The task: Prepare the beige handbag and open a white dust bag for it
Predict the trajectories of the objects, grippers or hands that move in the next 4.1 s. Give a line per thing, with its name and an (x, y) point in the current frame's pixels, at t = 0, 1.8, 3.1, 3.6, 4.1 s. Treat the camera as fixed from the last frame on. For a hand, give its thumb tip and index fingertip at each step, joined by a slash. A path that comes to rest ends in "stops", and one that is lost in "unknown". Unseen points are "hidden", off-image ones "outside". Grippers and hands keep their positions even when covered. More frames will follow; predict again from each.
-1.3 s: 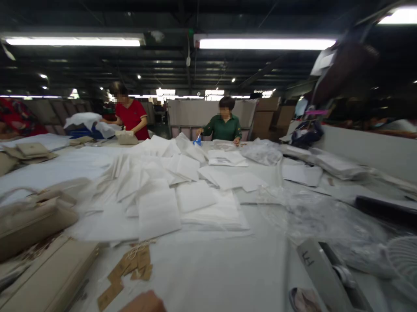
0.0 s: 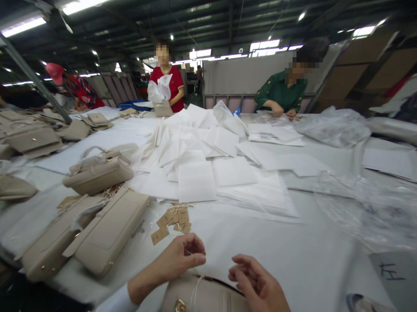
beige handbag: (205, 296) outside hidden (235, 273) (233, 270)
white foam sheet: (196, 181) (196, 181) (196, 181) (195, 179) outside
left hand: (206, 261)/(203, 255) outside/(186, 271) (184, 228)/(187, 216) (188, 183)/(182, 180) (169, 308)/(168, 310)
right hand: (237, 269)/(233, 264) outside/(262, 295) unknown

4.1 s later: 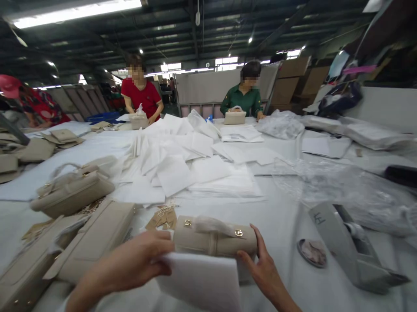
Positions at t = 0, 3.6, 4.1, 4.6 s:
beige handbag: (215, 241) (220, 279) (226, 259) (220, 256)
white foam sheet: (199, 280) (231, 256) hidden hidden
left hand: (165, 266)/(164, 266) (192, 282)/(194, 248) (201, 235)/(202, 233) (193, 235)/(190, 235)

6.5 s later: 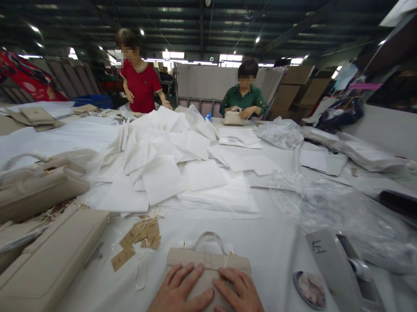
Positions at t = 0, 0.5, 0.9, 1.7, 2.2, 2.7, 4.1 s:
beige handbag: (208, 277) (211, 228) stops
white foam sheet: (203, 175) (203, 175) (205, 172) (208, 168) (206, 170) (209, 167) (206, 146)
left hand: outside/(212, 290) (203, 196)/(205, 194) (209, 196)/(207, 186) (215, 192)/(211, 184) (204, 183)/(205, 180) (208, 178)/(204, 173) (188, 198)/(183, 200)
right hand: (221, 305)/(215, 285) (227, 196)/(225, 194) (226, 192)/(227, 196) (223, 185)/(223, 190) (233, 185)/(231, 187) (256, 185)/(254, 187) (255, 208)/(257, 213)

